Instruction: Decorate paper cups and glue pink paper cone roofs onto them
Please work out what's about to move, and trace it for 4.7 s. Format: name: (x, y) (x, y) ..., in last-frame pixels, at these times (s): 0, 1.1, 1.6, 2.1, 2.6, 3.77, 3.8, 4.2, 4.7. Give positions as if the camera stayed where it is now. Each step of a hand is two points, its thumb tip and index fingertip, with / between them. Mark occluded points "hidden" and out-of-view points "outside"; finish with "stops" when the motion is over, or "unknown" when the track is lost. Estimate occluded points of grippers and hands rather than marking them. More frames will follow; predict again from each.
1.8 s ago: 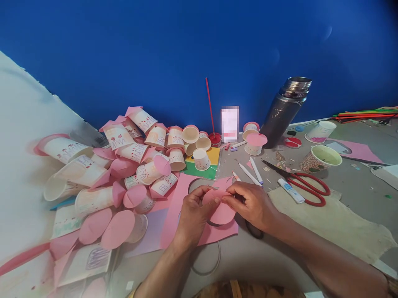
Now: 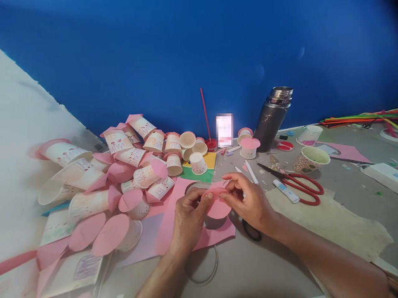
pink paper circle (cone roof): (218, 203) (218, 209) (214, 209) (221, 213) (220, 214) (216, 210) (216, 212) (218, 211) (220, 213)
small white glue bottle: (286, 191) (286, 191) (286, 191) (286, 191) (286, 191) (286, 191) (286, 189) (266, 193) (245, 203)
left hand: (214, 193)/(217, 196) (220, 198)/(221, 197) (216, 199)/(213, 200) (222, 204)/(217, 203) (220, 202)/(217, 205) (216, 199)/(213, 200) (216, 199)/(213, 201) (218, 200)/(214, 202) (221, 201)/(222, 201)
right hand: (221, 191)/(221, 180) (222, 195)/(227, 204) (224, 195)/(226, 200) (221, 193)/(223, 198) (216, 196)/(217, 182) (282, 187)/(284, 182) (284, 190)/(286, 183) (275, 195)/(268, 193) (250, 207)/(244, 201)

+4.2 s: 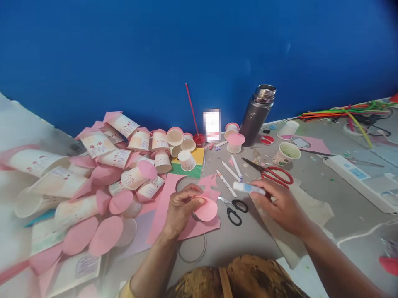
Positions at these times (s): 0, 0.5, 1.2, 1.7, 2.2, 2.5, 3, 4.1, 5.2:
pink paper circle (cone roof): (206, 208) (208, 211) (208, 209) (209, 209) (211, 211) (211, 210) (207, 206) (209, 210) (202, 192)
small white glue bottle: (248, 188) (229, 200) (226, 200) (221, 199) (224, 199) (224, 201) (236, 185) (231, 204) (230, 198)
left hand: (206, 198)/(203, 200) (209, 200)/(210, 200) (209, 200)/(212, 195) (210, 199)/(213, 196) (212, 201)/(215, 199) (211, 200)/(214, 197) (209, 198)/(210, 199) (211, 202)/(211, 204) (208, 196)/(205, 187)
right hand: (254, 191)/(249, 188) (233, 204)/(228, 199) (229, 202)/(223, 197) (232, 200)/(221, 198) (225, 201)/(224, 197) (226, 203)/(223, 198) (241, 192)/(234, 191) (216, 199)/(218, 205) (209, 194)/(212, 198)

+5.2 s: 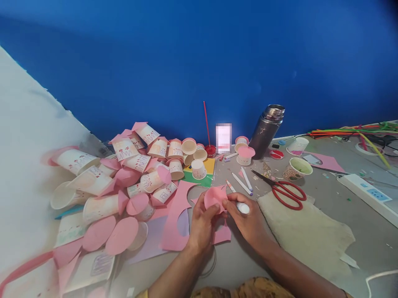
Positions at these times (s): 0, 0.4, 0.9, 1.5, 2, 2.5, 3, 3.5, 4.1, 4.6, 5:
pink paper circle (cone roof): (215, 199) (210, 201) (218, 207) (215, 204) (210, 200) (214, 203) (214, 203) (215, 205) (211, 205) (214, 205) (215, 207)
small white glue bottle: (243, 208) (250, 198) (245, 194) (241, 197) (232, 203) (233, 195) (235, 194) (235, 194) (232, 199) (229, 204) (231, 205)
right hand: (223, 201)/(225, 206) (229, 196)/(231, 204) (226, 198)/(231, 206) (225, 197)/(228, 203) (234, 202)/(232, 202) (235, 193)/(233, 193) (237, 191)/(234, 193) (238, 192)/(235, 193) (234, 198)/(232, 199) (233, 199)/(233, 205) (232, 203)/(230, 205)

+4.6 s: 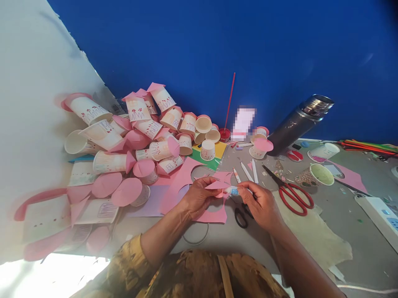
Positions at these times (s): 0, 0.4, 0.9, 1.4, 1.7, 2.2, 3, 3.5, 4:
pink paper circle (cone roof): (218, 188) (217, 190) (216, 188) (216, 187) (216, 187) (216, 187) (210, 180) (215, 185) (216, 187)
small white glue bottle: (233, 191) (235, 192) (233, 190) (232, 190) (230, 191) (252, 181) (236, 186) (234, 192) (234, 192)
left hand: (227, 190)/(220, 184) (226, 193)/(220, 185) (226, 188)/(223, 183) (225, 188)/(217, 185) (225, 192)/(216, 187) (224, 187)/(220, 183) (217, 179)/(212, 176) (222, 185)/(219, 177) (221, 183)/(221, 183)
right hand: (239, 188)/(236, 193) (237, 191)/(233, 192) (235, 189)/(232, 189) (234, 192)/(229, 187) (233, 194)/(227, 189) (255, 187)/(249, 182) (215, 188)/(220, 183) (222, 183)/(223, 187) (222, 185)/(225, 192)

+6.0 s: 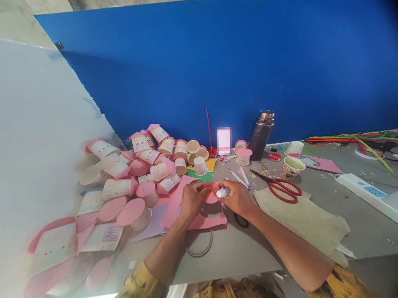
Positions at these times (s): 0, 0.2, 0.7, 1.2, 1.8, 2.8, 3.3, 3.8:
pink paper circle (cone roof): (212, 193) (210, 187) (211, 185) (209, 183) (204, 181) (209, 189) (215, 183) (214, 185)
small white glue bottle: (223, 193) (225, 189) (227, 196) (224, 191) (257, 173) stops
left hand: (210, 187)/(212, 187) (207, 183)/(210, 184) (202, 183)/(206, 182) (202, 179)/(204, 179) (209, 181)/(208, 184) (207, 179)/(209, 180) (214, 183)/(218, 184) (213, 184)/(214, 186)
right hand: (215, 192)/(217, 193) (215, 187)/(218, 189) (216, 186)/(218, 185) (219, 187)/(219, 182) (253, 176)/(256, 180) (214, 191)/(216, 196) (220, 185)/(220, 192) (219, 187)/(221, 195)

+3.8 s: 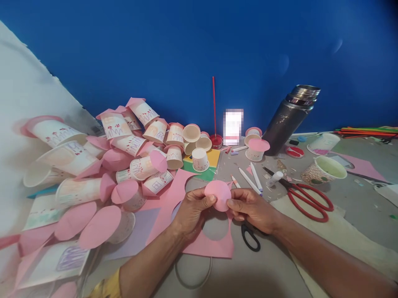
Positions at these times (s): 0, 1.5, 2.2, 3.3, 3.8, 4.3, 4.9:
pink paper circle (cone roof): (218, 195) (225, 203) (222, 199) (228, 177) stops
left hand: (219, 197)/(220, 197) (229, 210)/(233, 206) (224, 203)/(228, 197) (215, 193)/(211, 190) (217, 222)/(221, 222) (207, 166)/(196, 150) (204, 156)/(196, 146)
right hand: (228, 202)/(229, 209) (227, 206)/(221, 188) (230, 193)/(225, 186) (238, 178)/(236, 169) (244, 176)/(239, 174) (235, 186)/(229, 188) (233, 189)/(228, 193)

